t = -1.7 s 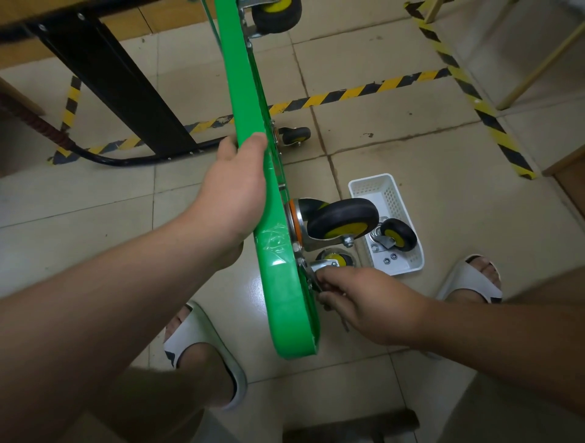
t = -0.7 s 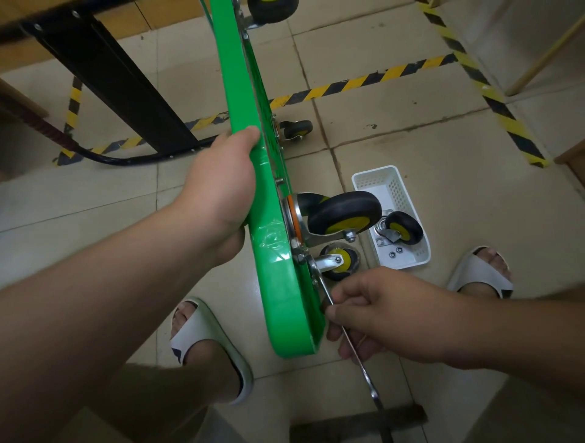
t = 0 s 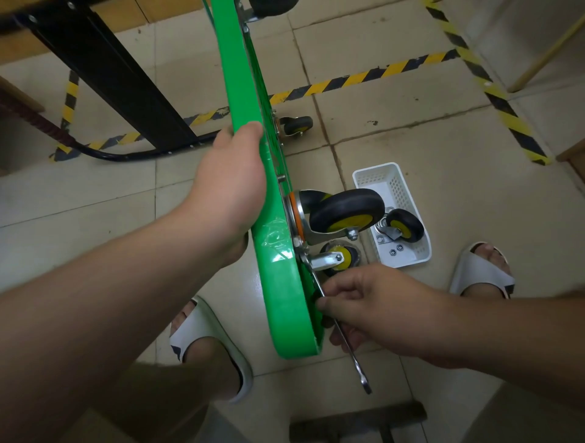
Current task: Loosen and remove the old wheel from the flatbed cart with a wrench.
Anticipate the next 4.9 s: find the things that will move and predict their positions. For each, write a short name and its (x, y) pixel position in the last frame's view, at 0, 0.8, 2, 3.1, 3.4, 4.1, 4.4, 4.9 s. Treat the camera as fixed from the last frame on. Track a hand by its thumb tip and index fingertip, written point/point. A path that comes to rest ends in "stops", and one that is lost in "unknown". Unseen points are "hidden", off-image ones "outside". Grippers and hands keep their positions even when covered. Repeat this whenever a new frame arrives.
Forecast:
silver metal wrench: (335, 322) (318, 272) (332, 318) (342, 322) (341, 331) (320, 283) (315, 271) (337, 322)
right hand: (318, 301)/(315, 307) (324, 284)/(316, 273) (315, 296)/(314, 296) (327, 307)/(325, 303) (321, 303)/(323, 307) (317, 287)/(314, 283) (317, 279)/(308, 269) (323, 310)/(323, 310)

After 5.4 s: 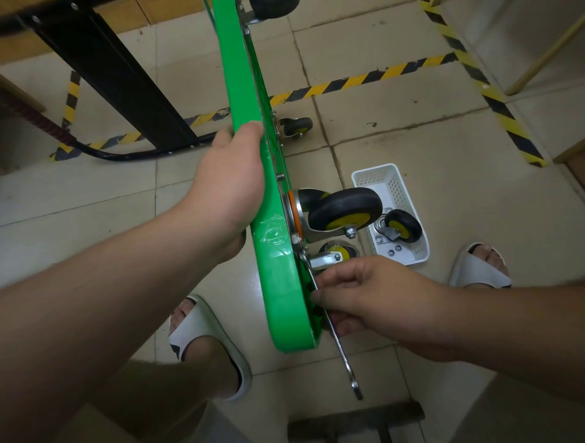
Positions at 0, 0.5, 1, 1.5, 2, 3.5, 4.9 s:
silver metal wrench: (331, 325) (323, 293) (319, 274) (339, 328) (329, 315) (337, 328) (327, 291)
right hand: (313, 297)/(308, 296) (318, 292)/(316, 286) (322, 280)/(314, 273) (322, 310)/(322, 314) (314, 296)/(311, 298) (318, 306)/(322, 310) (325, 295)/(323, 293)

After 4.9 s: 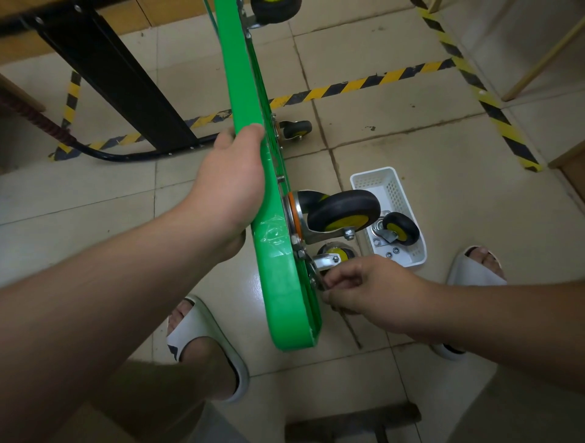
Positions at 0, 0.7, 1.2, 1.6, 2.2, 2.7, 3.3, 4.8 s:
silver metal wrench: (325, 291) (330, 316) (314, 267) (325, 287) (332, 325) (321, 292) (322, 286) (315, 271)
right hand: (324, 295)/(322, 294) (311, 293)/(308, 295) (314, 277)/(309, 267) (323, 293)/(321, 289) (313, 295)/(312, 304) (313, 289)/(313, 286) (318, 289)/(315, 283) (318, 279)/(314, 271)

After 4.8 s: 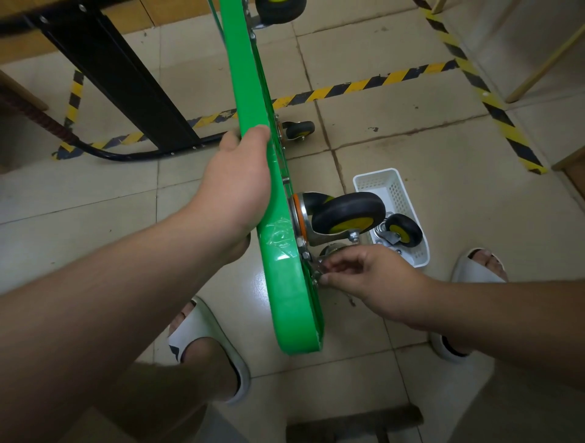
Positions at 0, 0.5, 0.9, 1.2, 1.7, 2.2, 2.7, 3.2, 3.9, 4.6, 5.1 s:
silver metal wrench: (319, 273) (347, 324) (332, 327) (328, 309) (318, 273) (349, 329) (333, 319) (321, 279) (348, 325) (327, 304) (319, 278)
right hand: (322, 281)/(318, 273) (329, 305)/(334, 311) (312, 294)/(314, 308) (316, 295)/(316, 297) (319, 281)/(318, 275) (329, 307)/(332, 313) (315, 297)/(313, 305) (318, 288)/(319, 280) (329, 306)/(334, 310) (317, 297)/(319, 296) (319, 287)/(319, 280)

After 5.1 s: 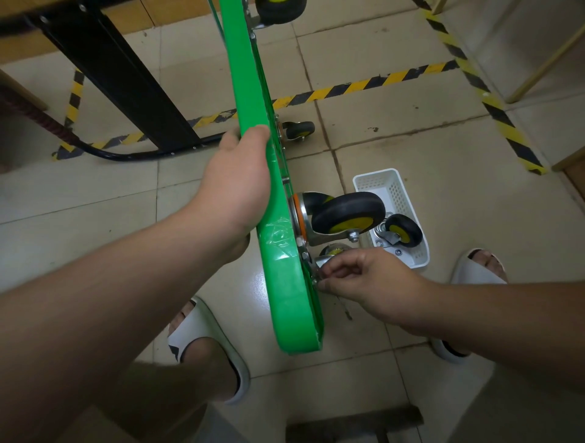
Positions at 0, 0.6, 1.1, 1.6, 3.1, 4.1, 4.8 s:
silver metal wrench: (319, 278) (336, 326) (324, 293) (320, 279) (316, 267) (346, 330) (321, 283)
right hand: (319, 287)/(319, 280) (318, 301)/(321, 309) (318, 293)/(319, 291) (319, 287)/(320, 280) (317, 280)/(317, 270) (323, 303)/(327, 309) (317, 288)/(318, 281)

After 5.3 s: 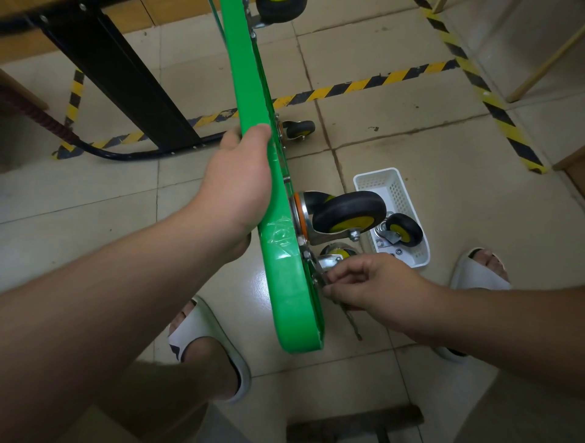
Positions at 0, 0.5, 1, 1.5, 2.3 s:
silver metal wrench: (326, 286) (339, 326) (323, 285) (326, 285) (333, 323)
right hand: (324, 292)/(325, 289) (322, 298)/(324, 308) (318, 290)/(318, 283) (324, 293)/(324, 290) (316, 294)/(314, 306)

